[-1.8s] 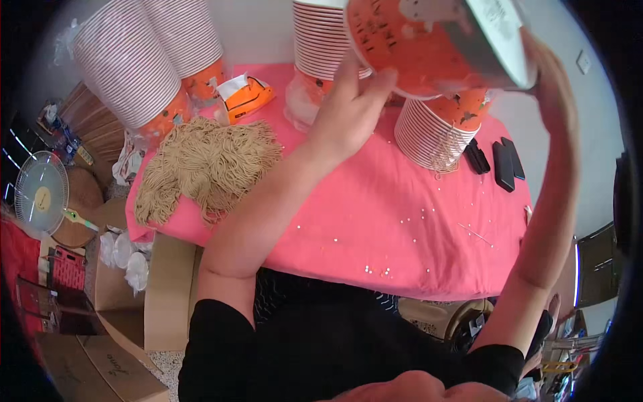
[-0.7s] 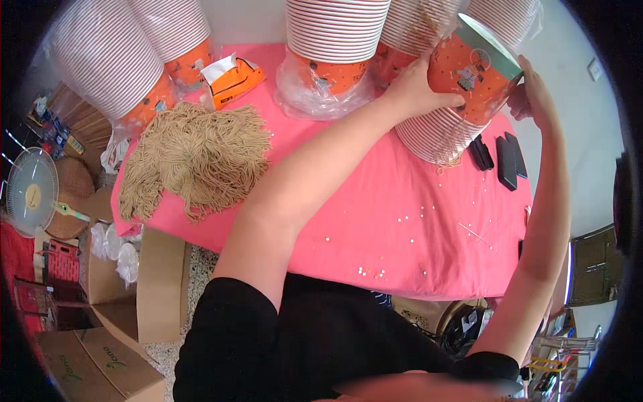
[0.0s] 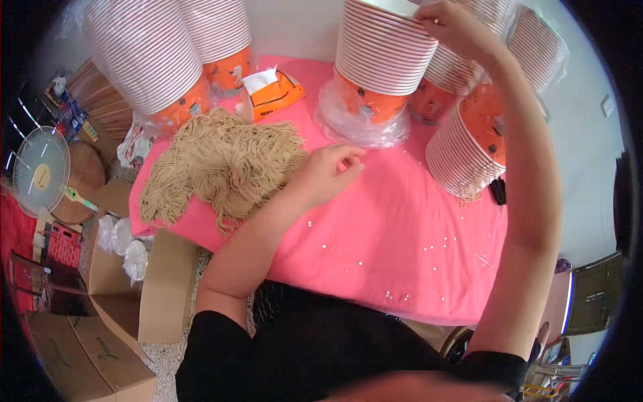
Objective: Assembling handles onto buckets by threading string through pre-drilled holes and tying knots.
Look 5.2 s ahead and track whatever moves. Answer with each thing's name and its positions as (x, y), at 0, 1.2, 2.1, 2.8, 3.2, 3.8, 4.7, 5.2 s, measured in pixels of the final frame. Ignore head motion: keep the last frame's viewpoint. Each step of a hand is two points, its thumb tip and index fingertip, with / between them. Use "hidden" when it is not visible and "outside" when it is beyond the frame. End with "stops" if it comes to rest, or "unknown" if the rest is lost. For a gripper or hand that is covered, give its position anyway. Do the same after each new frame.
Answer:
orange paper bucket with white interior: (392, 12) (462, 15) (390, 160) (404, 159) (402, 159) (400, 154) (423, 176) (423, 175)
piece of tan string: hidden hidden hidden (376, 196) (370, 200) (387, 164) (429, 220) (417, 225)
left hand: (361, 169)/(361, 154) (356, 178)/(352, 168) (296, 171)/(297, 169) (369, 202)/(367, 202) (374, 196)/(371, 197) (350, 191)/(347, 173) (347, 254)/(366, 251) (368, 229)/(369, 221)
right hand: (424, 23)/(414, 18) (525, 42)/(513, 23) (433, 204)/(432, 186) (407, 207)/(412, 195) (413, 182)/(408, 175) (432, 163)/(434, 158) (531, 186)/(531, 183) (461, 220)/(466, 209)

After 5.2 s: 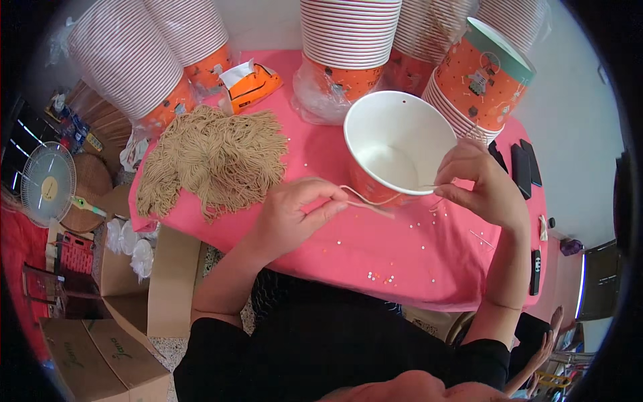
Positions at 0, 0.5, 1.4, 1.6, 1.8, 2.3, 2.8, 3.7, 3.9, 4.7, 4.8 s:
orange paper bucket with white interior: (399, 148) (378, 137) stops
piece of tan string: (390, 199) (354, 156) (361, 126) (354, 136) (352, 140) (364, 136) (365, 142) (374, 140) (365, 147) (348, 151) (347, 152)
left hand: (338, 206)/(337, 197) (305, 145)/(305, 141) (345, 134)/(352, 134) (326, 127)/(340, 128) (324, 126)/(339, 126) (331, 123)/(340, 123) (344, 126)/(352, 125) (331, 139)/(334, 125) (336, 139)/(336, 136) (339, 148)/(340, 140) (337, 147)/(336, 138)
right hand: (441, 191)/(445, 179) (395, 150)/(395, 154) (382, 134)/(379, 126) (370, 157)/(367, 155) (362, 163)/(364, 161) (382, 143)/(383, 141) (381, 150)/(378, 149) (391, 140)/(395, 133) (383, 139)/(385, 130) (341, 135)/(353, 132) (339, 134)/(351, 138)

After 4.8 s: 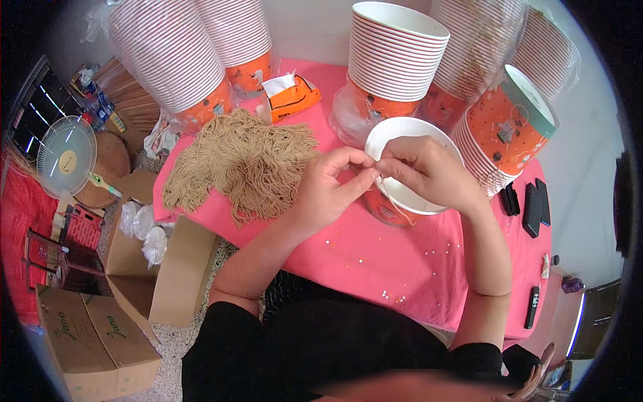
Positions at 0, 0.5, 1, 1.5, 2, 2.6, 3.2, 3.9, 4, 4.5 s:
piece of tan string: (383, 182) (374, 183) (375, 182) (381, 177) (387, 174) (388, 176) (401, 169) (400, 184) (402, 171) (443, 140)
left hand: (373, 176)/(374, 167) (361, 164)/(361, 164) (360, 164)/(363, 166) (368, 169)/(372, 164) (375, 172)/(382, 162) (373, 175)/(375, 172) (381, 173)/(384, 163) (390, 187)/(389, 179) (386, 184)/(385, 176) (377, 188)/(374, 180)
right hand: (380, 167)/(388, 169) (375, 174)/(381, 171) (378, 172)/(380, 166) (387, 170)/(390, 166) (398, 171)/(399, 168) (399, 177)/(401, 173) (409, 172)/(415, 166) (412, 176)/(410, 193) (429, 162)/(429, 184) (538, 91)/(537, 110)

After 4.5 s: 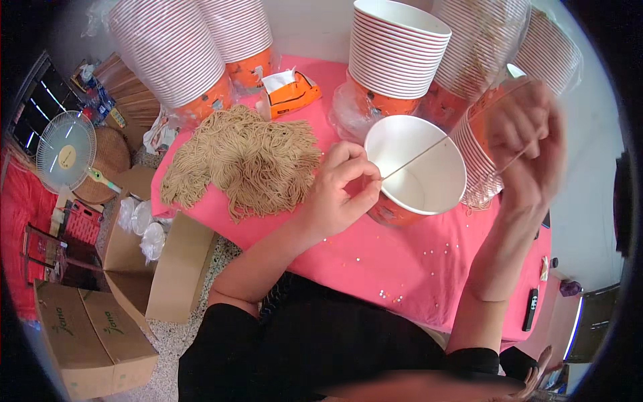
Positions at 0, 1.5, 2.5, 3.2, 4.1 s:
orange paper bucket with white interior: (413, 169) (400, 162) (420, 202) (421, 186) (432, 183)
piece of tan string: (446, 138) (442, 149) (401, 192) (382, 198) (411, 152)
left hand: (378, 185)/(375, 177) (418, 207)/(425, 177) (385, 192)/(379, 187) (356, 188)/(372, 181) (363, 210)/(378, 201)
right hand: (543, 90)/(542, 109) (474, 147)/(460, 143) (394, 208)/(391, 182) (394, 204)/(399, 205) (405, 216)/(403, 215)

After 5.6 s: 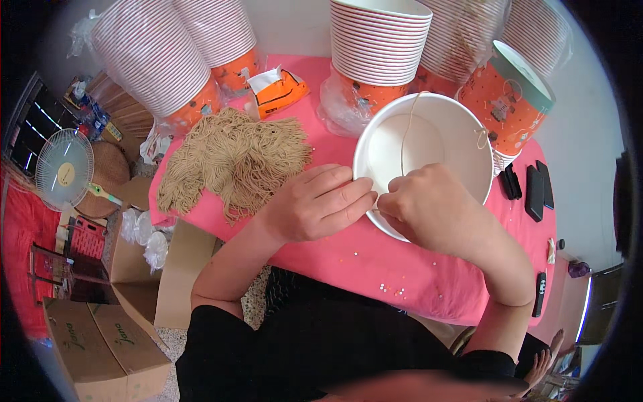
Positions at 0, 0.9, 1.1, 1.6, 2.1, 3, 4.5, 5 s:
orange paper bucket with white interior: (423, 169) (419, 167) (415, 166) (418, 166) (418, 166) (403, 164) stops
piece of tan string: (405, 139) (400, 138) (397, 138) (396, 139) (396, 138) (387, 138) (380, 169) (382, 153)
left hand: (353, 206)/(369, 194) (364, 206)/(378, 197) (361, 205)/(372, 196) (363, 206)/(376, 198) (364, 207)/(376, 199) (359, 176)/(369, 154) (370, 159)/(376, 162) (362, 159)/(368, 160)
right hand: (399, 212)/(401, 212) (398, 209)/(399, 209) (399, 211)/(399, 211) (400, 210)/(403, 211) (397, 211)/(401, 213) (379, 197)/(390, 206) (389, 137)/(378, 120) (401, 153)/(406, 146)

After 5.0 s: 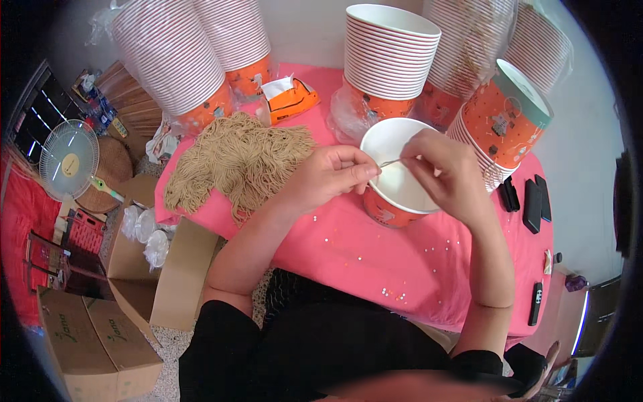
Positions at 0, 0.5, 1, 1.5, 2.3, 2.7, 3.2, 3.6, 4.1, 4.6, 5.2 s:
piece of tan string: (390, 163) (381, 168) (376, 171) (375, 177) (381, 180) (373, 178) (370, 175) (377, 173) (383, 170) stops
left hand: (371, 167)/(376, 169) (370, 170)/(376, 170) (374, 176)/(376, 167) (369, 183)/(369, 174) (371, 182)/(370, 174) (362, 176)/(363, 179) (359, 174)/(362, 174) (363, 173)/(367, 167) (366, 173)/(367, 168) (368, 174)/(368, 172) (367, 175)/(367, 173)
right hand: (407, 163)/(413, 157) (396, 165)/(396, 160) (383, 170)/(384, 165) (384, 179)/(385, 179) (383, 179)/(385, 181) (380, 178)/(382, 173) (378, 182)/(381, 174) (387, 178)/(392, 172) (395, 174)/(400, 170) (382, 179)/(384, 168) (396, 174)/(396, 174)

